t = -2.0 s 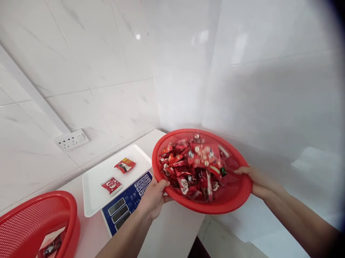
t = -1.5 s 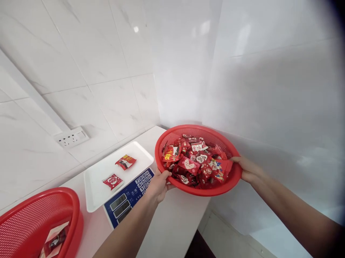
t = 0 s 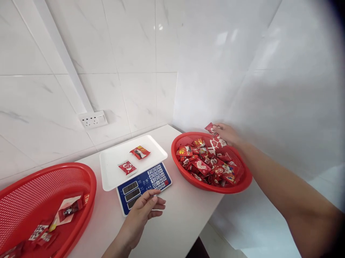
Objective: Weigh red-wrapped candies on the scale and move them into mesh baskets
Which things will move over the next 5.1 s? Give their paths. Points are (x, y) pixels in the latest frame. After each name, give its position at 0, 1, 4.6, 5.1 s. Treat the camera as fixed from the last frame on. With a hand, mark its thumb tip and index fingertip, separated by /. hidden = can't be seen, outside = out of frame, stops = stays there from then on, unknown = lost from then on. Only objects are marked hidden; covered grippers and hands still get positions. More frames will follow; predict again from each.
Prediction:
dark red candy packet with white label: (212, 128) (142, 167) stops
red and white heart-print candy packet: (217, 143) (164, 159) (156, 207) (150, 212)
left hand: (156, 194)/(160, 193) (148, 211)/(152, 208) (155, 205)/(153, 203) (148, 211)/(148, 207)
right hand: (212, 128)/(209, 129) (150, 143)/(149, 145) unknown

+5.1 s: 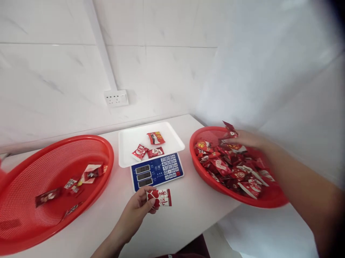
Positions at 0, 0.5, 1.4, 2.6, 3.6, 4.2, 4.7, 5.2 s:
red and white heart-print candy packet: (159, 198) (159, 199) (149, 209) (163, 220) (148, 153) stops
small red candy with white square label: hidden hidden (173, 127) (158, 139) stops
red flower-print candy packet: hidden hidden hidden (180, 209) (179, 205) (170, 211) (169, 209) (222, 173)
left hand: (157, 196)/(157, 192) (157, 198)/(157, 193) (146, 208)/(147, 202) (160, 218)/(159, 209) (161, 195)/(165, 192) (170, 226)/(166, 216) (162, 212)/(164, 215) (103, 192)/(104, 177)

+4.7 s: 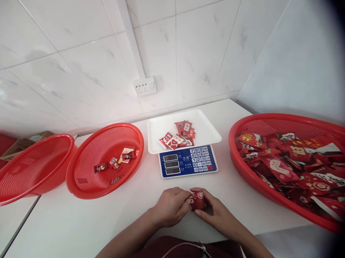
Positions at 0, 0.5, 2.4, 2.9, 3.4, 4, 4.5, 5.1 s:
red mesh basket: (35, 168) (35, 168) hidden hidden (105, 176) (94, 194) stops
red candy packet with white round print: (167, 138) (167, 138) (167, 138) (167, 138) (167, 138) (164, 134) (163, 130) (122, 174)
red and white heart-print candy packet: (176, 141) (176, 141) (176, 141) (176, 141) (176, 141) (178, 141) (166, 138) (132, 176)
red flower-print candy packet: (197, 200) (283, 176) (254, 180) (246, 184) (216, 188) (206, 188) stops
left hand: (190, 202)/(191, 205) (136, 172)/(136, 160) unknown
right hand: (193, 209)/(188, 195) (292, 179)/(274, 165) (257, 184)/(245, 175) (251, 188)/(241, 177) (215, 193)/(209, 188) (204, 193)/(202, 191) (203, 194)/(201, 191) (202, 194)/(198, 189)

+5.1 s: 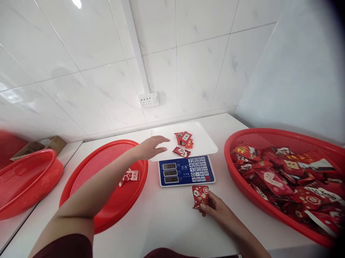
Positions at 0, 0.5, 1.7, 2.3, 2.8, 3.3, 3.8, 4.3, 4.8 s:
red mesh basket: (105, 185) (105, 185) (105, 185) (105, 185) (105, 185) (105, 185) (105, 185) (94, 177) (80, 161)
red and yellow candy packet: (180, 138) (180, 138) (180, 138) (182, 134) (182, 137) (180, 139) (155, 142) (128, 146) (103, 150)
dark red candy packet with white label: (182, 152) (182, 152) (186, 154) (182, 151) (179, 145) hidden hidden hidden hidden
small red candy with white square label: (185, 137) (184, 134) (185, 137) (187, 136) (183, 136) (181, 139) (153, 149) (116, 161) hidden
red flower-print candy packet: (201, 196) (201, 196) (209, 194) (208, 195) (208, 196) (207, 196) (207, 196) (198, 194) (183, 137)
left hand: (167, 149)/(170, 141) (185, 147)/(186, 139) (189, 163)/(193, 156) (190, 146)/(190, 135) (186, 142)/(184, 136) (178, 145)/(181, 141) (132, 146)/(137, 135) (117, 190)/(134, 180) (137, 169)/(140, 158)
right hand: (198, 203)/(195, 199) (200, 203)/(197, 199) (212, 189)/(206, 187) (209, 190)/(204, 188) (208, 191)/(204, 188) (207, 192)/(203, 189) (207, 193)/(201, 189) (195, 188)/(191, 179) (180, 131)/(176, 128)

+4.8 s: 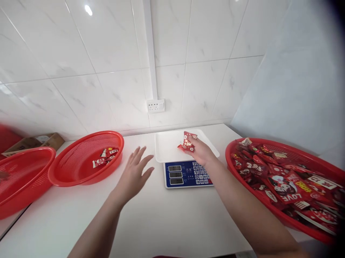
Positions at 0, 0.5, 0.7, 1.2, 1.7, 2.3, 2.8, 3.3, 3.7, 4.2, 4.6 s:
red flower-print candy packet: (189, 141) (199, 142) (199, 142) (199, 142) (199, 142) (199, 142) (199, 142) (199, 142) (201, 143) (190, 146) (195, 149)
large red packet with gold lettering: hidden hidden hidden hidden (271, 155) (185, 147) (185, 147) (179, 149) (174, 149) stops
small dark red candy: hidden hidden hidden hidden hidden (206, 135) (188, 146) stops
left hand: (150, 167)/(152, 157) (153, 146)/(155, 140) (153, 141)/(154, 140) (155, 143)/(155, 141) (157, 144)/(158, 143) (151, 142)/(153, 141) (149, 141)/(151, 140) (145, 140)/(146, 139) (149, 140)/(150, 139) (153, 141)/(154, 140) (169, 152)/(167, 143)
right hand: (188, 135)/(184, 132) (208, 152)/(210, 137) (240, 162)/(241, 150) (278, 147)/(278, 145) (278, 143)/(283, 149) (208, 133)/(210, 134) (256, 154)/(258, 150) (189, 154)/(189, 145) (199, 146)/(200, 140) (195, 147)/(188, 142) (203, 182)/(199, 180)

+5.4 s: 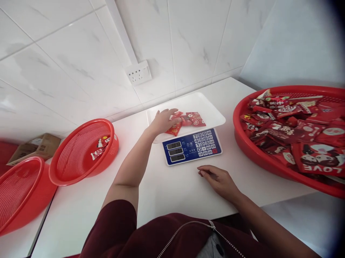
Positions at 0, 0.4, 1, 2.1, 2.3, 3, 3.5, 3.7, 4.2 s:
red flower-print candy packet: (195, 119) (195, 119) (195, 119) (195, 119) (199, 120) (224, 141) (206, 176) (206, 180) (202, 187)
large red packet with gold lettering: (174, 128) (172, 127) (172, 127) (167, 125) stops
left hand: (180, 118)/(179, 111) (168, 124)/(170, 116) (169, 130)/(171, 121) (192, 123)/(198, 119) (196, 123)/(200, 119) (215, 143)/(223, 137) (203, 180)/(204, 169) (203, 183)/(207, 181) (207, 193)/(206, 175)
right hand: (201, 172)/(196, 170) (201, 172)/(196, 170) (201, 172)/(196, 170) (201, 172)/(196, 171) (201, 172)/(195, 171) (211, 169)/(210, 155) (205, 179)/(204, 180) (203, 181)/(208, 189) (218, 167)/(219, 176)

